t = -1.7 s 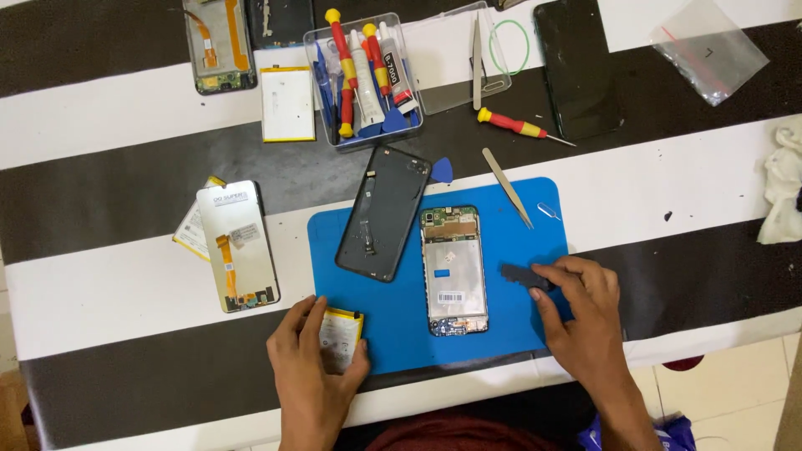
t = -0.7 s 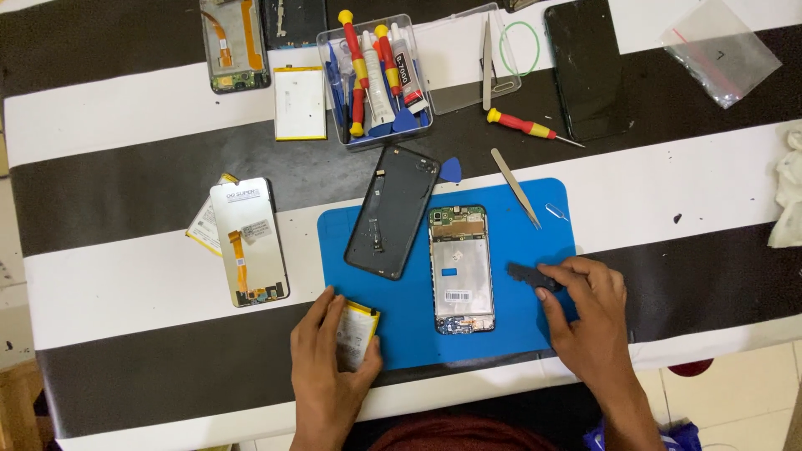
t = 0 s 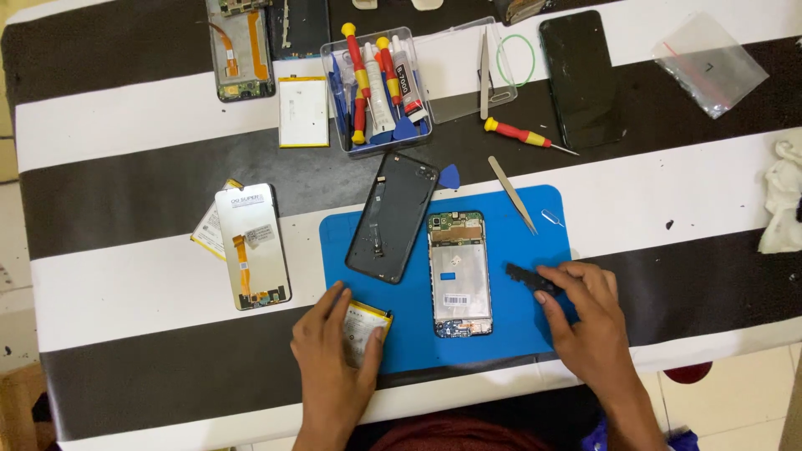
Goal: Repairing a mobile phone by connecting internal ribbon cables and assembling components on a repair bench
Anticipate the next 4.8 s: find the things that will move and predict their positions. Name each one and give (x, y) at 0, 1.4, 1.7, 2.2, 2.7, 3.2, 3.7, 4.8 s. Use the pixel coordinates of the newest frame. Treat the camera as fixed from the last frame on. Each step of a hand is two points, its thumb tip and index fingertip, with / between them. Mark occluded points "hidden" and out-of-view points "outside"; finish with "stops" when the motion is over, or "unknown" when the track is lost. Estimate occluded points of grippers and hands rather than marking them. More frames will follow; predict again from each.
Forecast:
small black plastic cover piece: (531, 279) (511, 283) stops
black ribbon cable: (377, 223) (377, 223) (377, 223) (376, 224) (376, 223) (377, 223) (378, 224) (479, 244)
left hand: (379, 332)/(349, 291) (355, 228)/(356, 209) (353, 232)/(356, 213) (359, 232)/(361, 214) (367, 237)/(360, 216) (366, 237)/(360, 229) stops
right hand: (541, 297)/(540, 266) (472, 205)/(469, 200) (383, 192)/(372, 168) (366, 199)/(359, 183) (370, 193)/(364, 184) (374, 187)/(364, 179) (373, 192)/(369, 185) (489, 213)/(483, 203)

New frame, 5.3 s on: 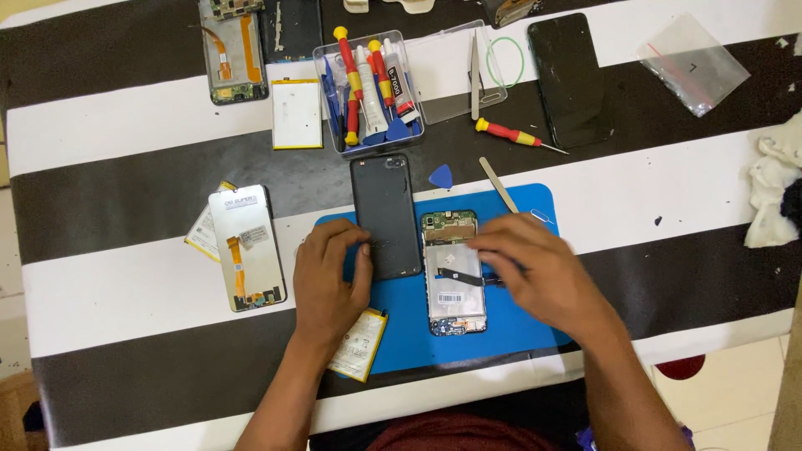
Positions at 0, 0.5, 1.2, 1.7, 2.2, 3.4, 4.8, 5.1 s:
black ribbon cable: (461, 277) (490, 302) (460, 283) (458, 284) (459, 283) (461, 280) hidden (473, 335)
left hand: (362, 245)/(367, 238) (429, 288)/(435, 266) (439, 365)/(446, 339) (443, 363)/(448, 335) (451, 359)/(450, 324) (459, 363)/(454, 322) (448, 331)/(442, 299) (451, 317)/(448, 311)
right hand: (484, 256)/(466, 246) (512, 288)/(505, 276) (469, 248)/(465, 240) (465, 251)/(462, 241) (466, 252)/(461, 240) (466, 247)/(461, 238) (458, 278)/(452, 265) (452, 300)/(448, 296)

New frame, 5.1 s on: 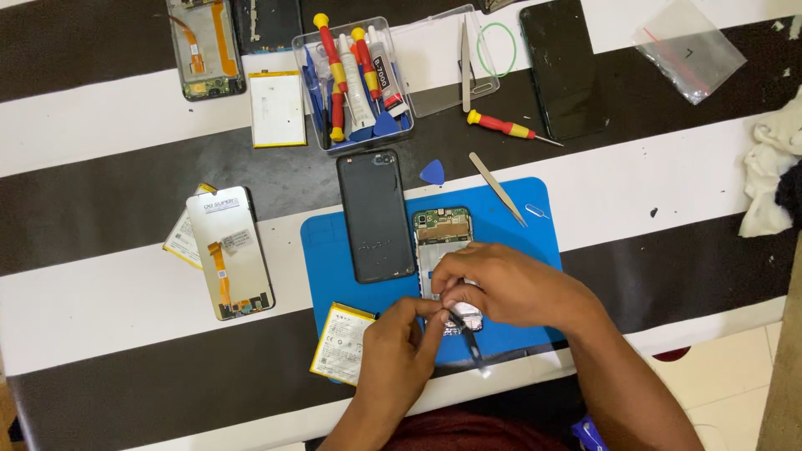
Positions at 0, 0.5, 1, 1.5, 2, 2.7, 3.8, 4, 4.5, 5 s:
black ribbon cable: (467, 336) (453, 289) (452, 277) (447, 274) (446, 274) (445, 273) (437, 284) (450, 284) (451, 271) (483, 246)
left hand: (444, 317)/(441, 312) (410, 301)/(411, 306) (439, 346)/(435, 346) (437, 337)/(437, 319) (440, 338)/(440, 319) (440, 340)/(443, 321) (448, 317)/(445, 328) (447, 320)/(444, 320) (417, 328)/(424, 309) (419, 328)/(427, 311)
right hand: (445, 301)/(440, 296) (486, 301)/(480, 286) (483, 254)/(480, 240) (463, 250)/(456, 238) (462, 248)/(451, 234) (459, 246)/(457, 231) (459, 330)/(459, 332) (466, 309)/(466, 284) (449, 266)/(447, 233) (490, 234)/(506, 197)

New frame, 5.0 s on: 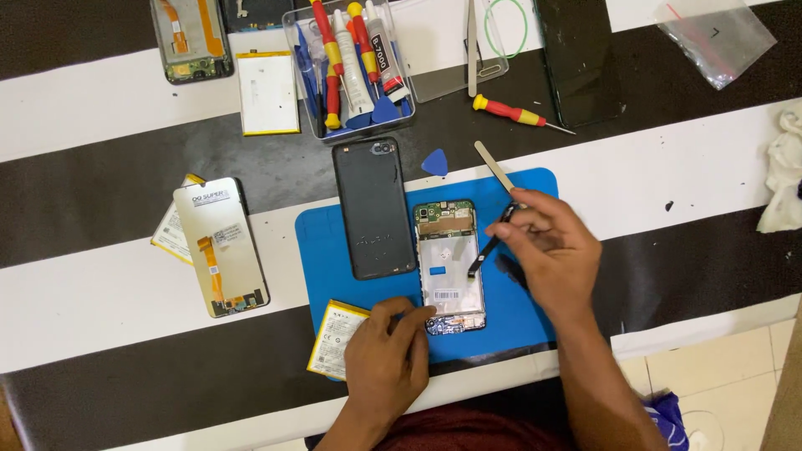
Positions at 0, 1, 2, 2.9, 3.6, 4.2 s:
black ribbon cable: (489, 244) (461, 284) (461, 284) stops
left hand: (420, 328)/(428, 310) (421, 331)/(434, 311) (425, 338)/(444, 316) stops
right hand: (497, 231)/(514, 193) (467, 268)/(468, 238) (463, 270)/(464, 241) (465, 253)/(462, 237) (462, 245)/(459, 232) (459, 245)/(456, 228)

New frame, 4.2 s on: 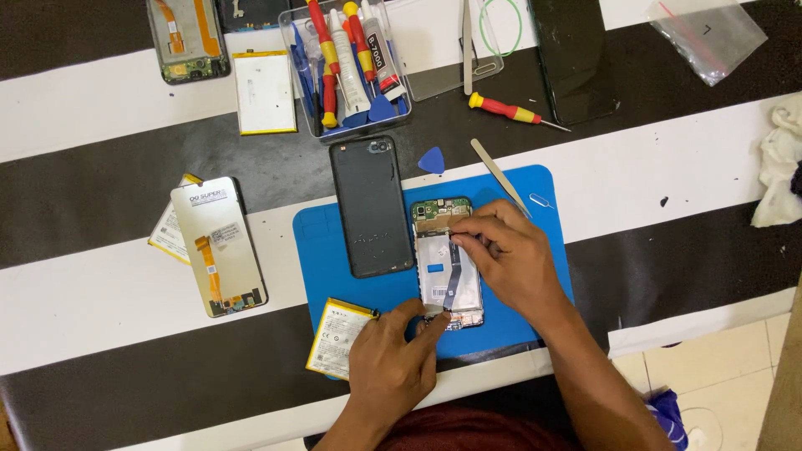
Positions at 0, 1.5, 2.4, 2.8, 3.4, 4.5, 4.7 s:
black ribbon cable: (454, 276) (456, 276) (460, 283) (462, 286) (454, 270) (466, 279) (470, 255)
left hand: (429, 334)/(443, 314) (429, 333)/(443, 314) (445, 315)/(440, 315) (429, 309)/(423, 307) (440, 330)/(438, 313) (451, 327)/(438, 304) (411, 327)/(411, 310)
right hand: (456, 241)/(453, 224) (458, 240)/(460, 235) (447, 307)/(447, 300) (485, 286)/(475, 275) (473, 255)/(462, 240) (474, 274)/(474, 242) (479, 235)/(482, 207)

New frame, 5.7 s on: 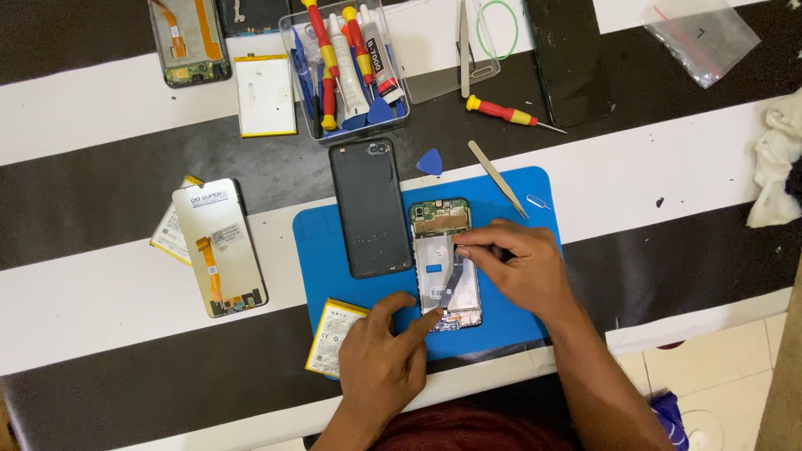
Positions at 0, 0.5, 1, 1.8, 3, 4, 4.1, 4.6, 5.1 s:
right hand: (460, 251)/(455, 237) (461, 249)/(454, 236) (460, 251)/(455, 236) (460, 253)/(457, 240) (458, 240)/(460, 226) (456, 247)/(452, 234) (452, 250)/(452, 244) (488, 218)/(498, 209) (505, 206)/(513, 196)

